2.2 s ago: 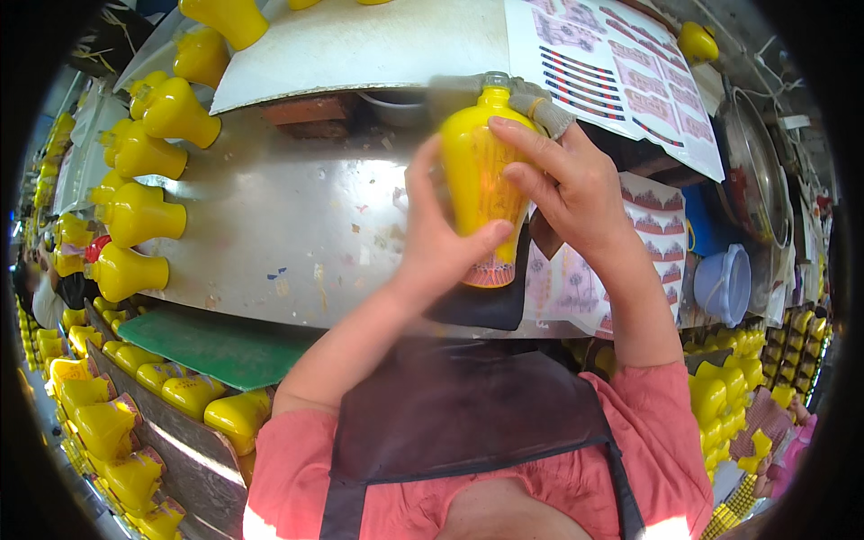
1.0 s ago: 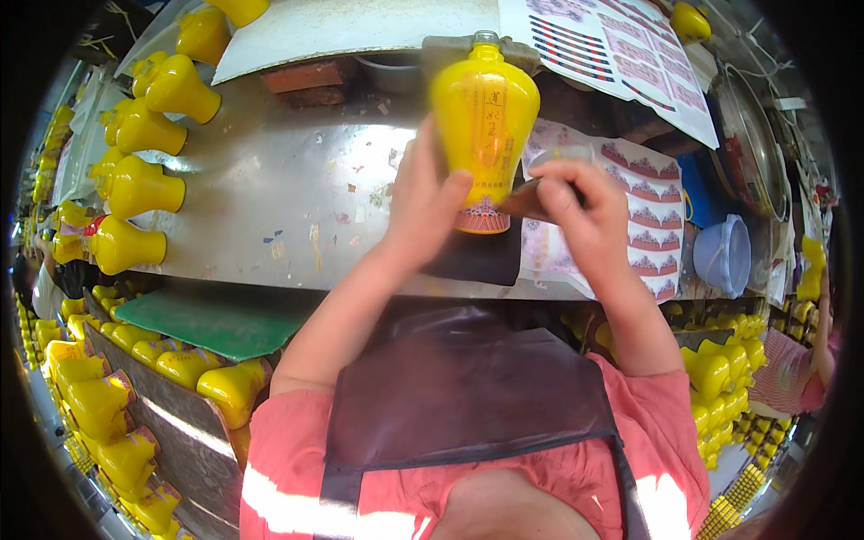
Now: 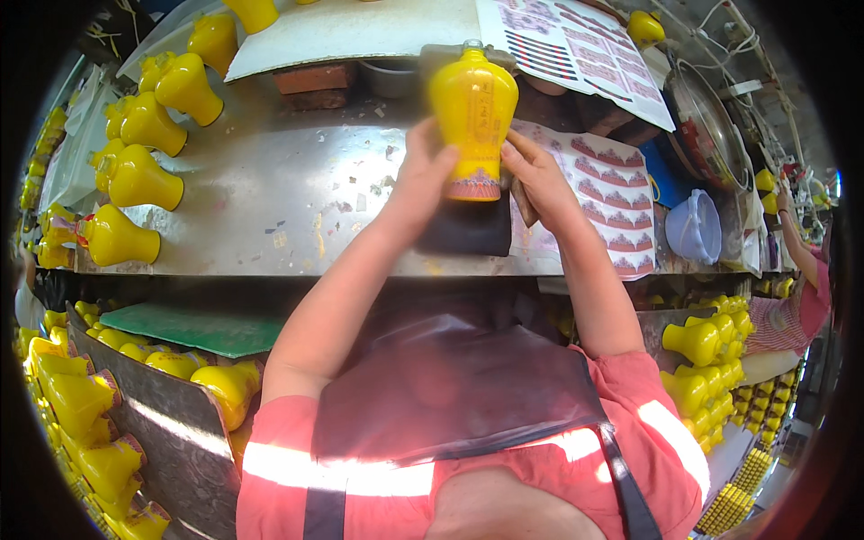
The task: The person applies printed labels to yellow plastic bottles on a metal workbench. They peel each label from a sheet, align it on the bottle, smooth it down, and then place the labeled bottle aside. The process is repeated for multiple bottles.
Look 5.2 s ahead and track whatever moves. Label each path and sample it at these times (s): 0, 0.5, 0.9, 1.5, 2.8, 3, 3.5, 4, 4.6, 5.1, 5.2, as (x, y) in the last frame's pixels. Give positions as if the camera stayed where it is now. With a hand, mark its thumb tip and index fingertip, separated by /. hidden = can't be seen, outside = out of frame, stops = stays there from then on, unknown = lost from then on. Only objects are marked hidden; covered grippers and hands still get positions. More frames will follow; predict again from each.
brown scraper card: (524, 202) (520, 120) (529, 114) (509, 226) (518, 214) (501, 208) (512, 213) (516, 222) (518, 195) (467, 124) (473, 89)
left hand: (451, 141)/(436, 118) (451, 145)/(434, 119) (438, 140)/(424, 117) (452, 151)/(418, 108) (450, 122)/(417, 78) (463, 98)/(443, 66) (462, 92)/(438, 69) (455, 139)/(410, 102) (458, 146)/(420, 100) (475, 142)/(423, 82) (479, 120)/(437, 69)
right hand: (508, 141)/(492, 139) (514, 123)/(533, 102) (534, 111)/(542, 93) (487, 159)/(486, 126) (494, 143)/(505, 107) (475, 148)/(514, 92) (486, 143)/(500, 101) (488, 160)/(484, 120) (516, 142)/(510, 122) (500, 111)/(500, 86) (499, 82)/(499, 56)

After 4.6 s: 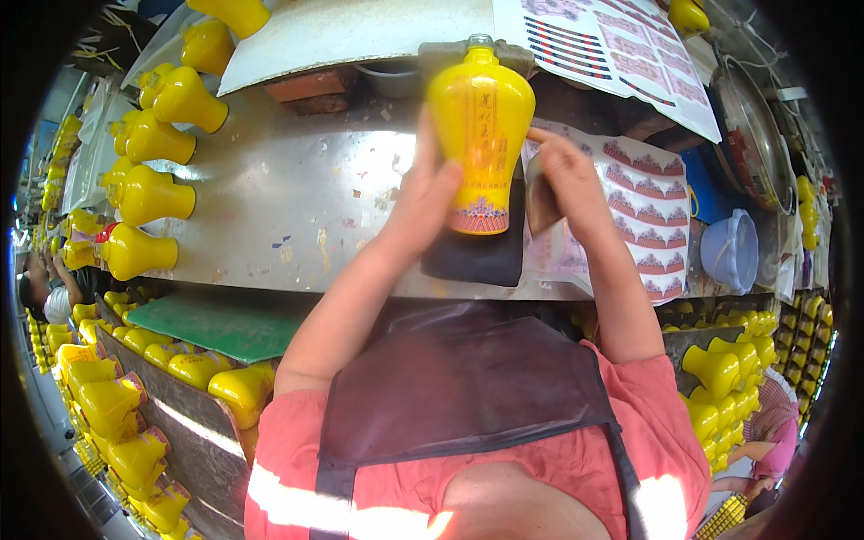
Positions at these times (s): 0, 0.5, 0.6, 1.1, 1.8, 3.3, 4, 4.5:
brown scraper card: (541, 202) (481, 129) (487, 89) (547, 274) (547, 274) (483, 66) (514, 65) (466, 187)
left hand: (466, 162)/(425, 103) (486, 155)/(427, 85) (490, 129)/(441, 68) (474, 84)/(465, 69) (458, 84)/(465, 73) (489, 120)/(437, 63) (454, 75)/(446, 51) (465, 69)/(470, 69)
right hand: (535, 153)/(533, 125) (510, 126)/(507, 98) (510, 89)/(507, 58) (550, 74)/(542, 73) (553, 230)/(547, 210) (487, 56)/(471, 30) (521, 56)/(519, 38) (516, 184)/(499, 166)

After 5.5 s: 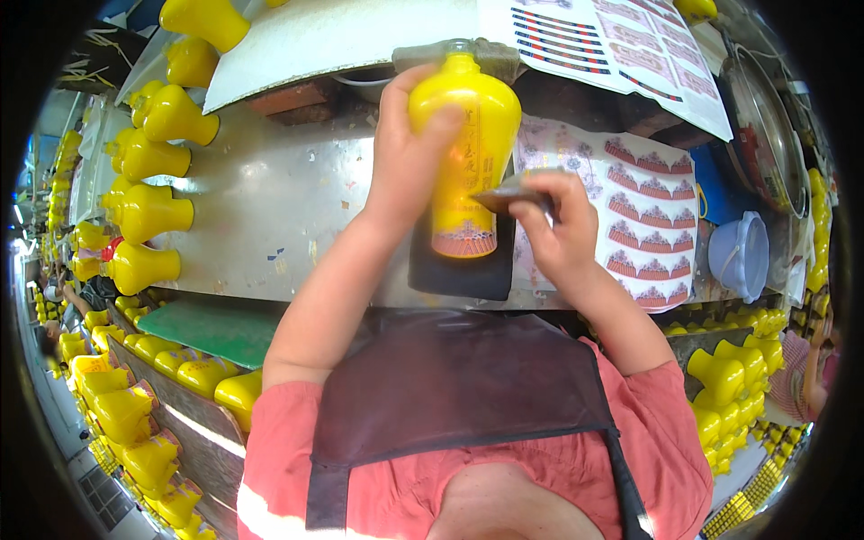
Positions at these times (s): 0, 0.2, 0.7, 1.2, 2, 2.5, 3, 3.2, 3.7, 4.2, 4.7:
brown scraper card: (510, 198) (517, 159) (517, 106) (481, 102) (473, 51) (466, 60) (487, 125) (450, 205) (519, 189) (530, 115) (525, 108)
left hand: (445, 107)/(433, 75) (440, 102)/(433, 71) (445, 99)/(431, 66) (446, 87)/(455, 75) (475, 133)/(429, 64) (483, 103)/(443, 57) (441, 70)/(448, 57) (433, 70)/(449, 64) (442, 100)/(447, 75) (484, 170)/(413, 84) (481, 173)/(416, 87)
right hand: (512, 200)/(522, 181) (523, 152)/(536, 125) (524, 103)/(528, 70) (513, 141)/(495, 109) (479, 50)/(466, 25) (479, 51)/(476, 30) (507, 157)/(491, 139) (479, 229)/(460, 217) (509, 200)/(520, 177) (518, 119)/(533, 91) (533, 94)/(532, 72)

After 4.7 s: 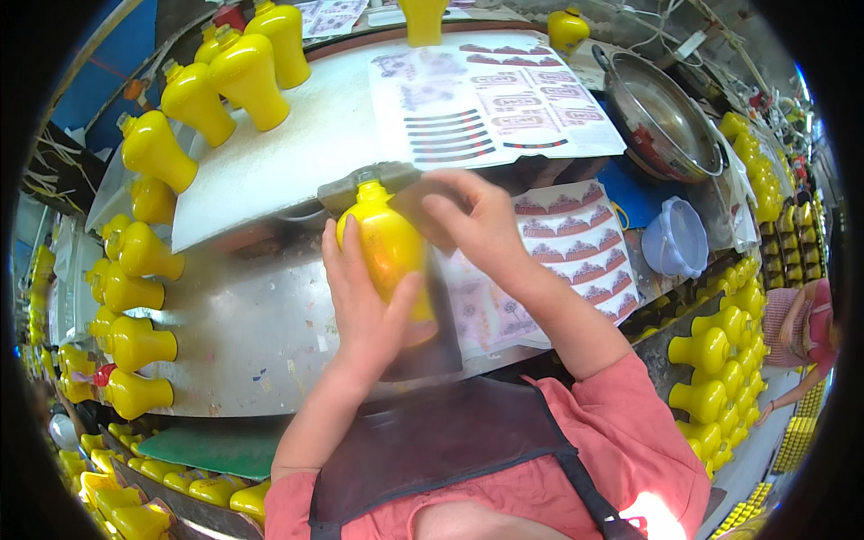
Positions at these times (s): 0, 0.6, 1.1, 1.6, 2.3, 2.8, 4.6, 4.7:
brown scraper card: (429, 211) (457, 281) (459, 271) (481, 255) hidden hidden (548, 216) (530, 228)
lotus flower decal: (489, 309) (489, 309) (489, 309) (489, 309) (489, 309) (489, 309) (459, 218) (443, 200)
left hand: (410, 274)/(342, 217) (357, 252)/(330, 215) (368, 255)/(333, 222) (396, 271)/(329, 226) (399, 263)/(326, 221) (317, 232)/(373, 216) (424, 328)/(363, 270) (418, 327)/(357, 269)
right hand: (435, 195)/(431, 175) (421, 221)/(410, 239) (426, 222)/(411, 232) (447, 200)/(425, 212) (526, 346)/(522, 323) (531, 359)/(521, 325) (466, 186)/(477, 202) (447, 177)/(453, 195)

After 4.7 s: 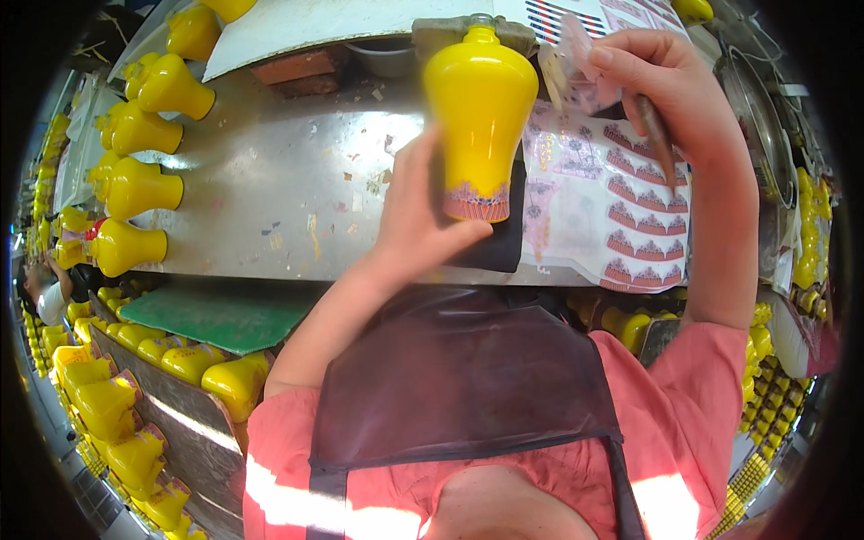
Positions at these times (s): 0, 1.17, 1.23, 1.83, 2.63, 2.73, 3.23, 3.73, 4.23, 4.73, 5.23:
brown scraper card: (657, 140) (544, 171) (545, 171) (546, 167) (535, 219) (546, 215) (522, 220) (532, 222) (542, 226) (528, 223) (526, 222)
lotus flower decal: (575, 70) (490, 124) (490, 124) (488, 123) (481, 123) stops
left hand: (480, 209)/(432, 121) (488, 156)/(426, 84) (488, 158)/(426, 84) (489, 157)/(430, 85) (438, 151)/(423, 100) (434, 144)/(421, 99) (471, 144)/(463, 70) (471, 153)/(465, 77) (469, 151)/(468, 79) (472, 151)/(466, 74) (479, 161)/(467, 74)
right hand: (587, 49)/(583, 72) (495, 94)/(523, 57) (496, 93)/(523, 58) (499, 98)/(481, 53) (516, 156)/(531, 86) (517, 153)/(531, 86) (496, 147)/(531, 84) (501, 153)/(533, 86) (502, 162)/(528, 91) (504, 151)/(528, 91) (499, 148)/(527, 87)

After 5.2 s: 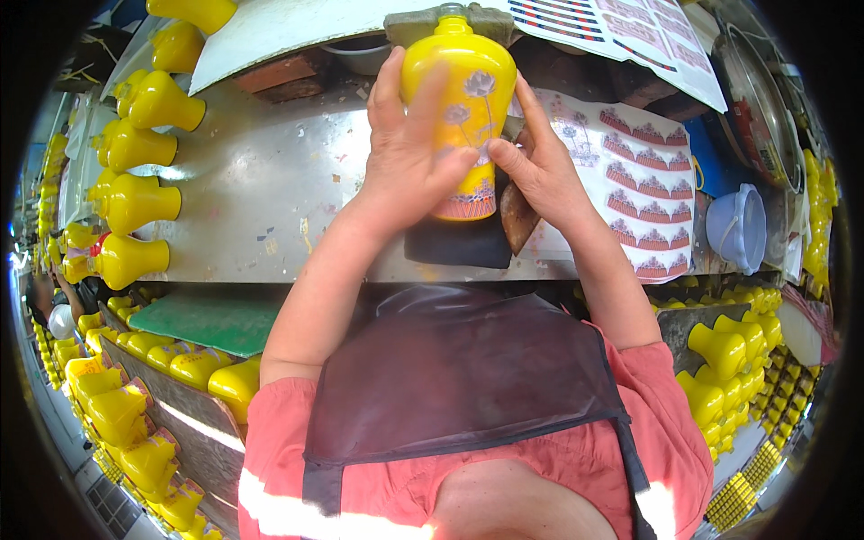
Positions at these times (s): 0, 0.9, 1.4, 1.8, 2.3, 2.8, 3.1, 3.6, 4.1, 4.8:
brown scraper card: (518, 216) (534, 198) (517, 196) (541, 192) (543, 184) (518, 175) (517, 172) (517, 172) (508, 168) (530, 165)
lotus flower decal: (464, 113) (467, 117) (466, 118) (453, 118) (472, 116) (474, 119) stops
left hand: (466, 155)/(444, 67) (425, 114)/(392, 56) (465, 133)/(388, 67) (428, 110)/(399, 63) (436, 128)/(385, 67) (486, 153)/(398, 75) (490, 153)/(399, 76) unknown
right hand: (485, 141)/(513, 75) (499, 116)/(515, 60) (481, 134)/(513, 58) (518, 114)/(513, 62) (520, 101)/(518, 60) (474, 86)/(495, 37) (475, 90)/(496, 41) (474, 88)/(497, 43) (484, 103)/(461, 56) (496, 103)/(473, 54)

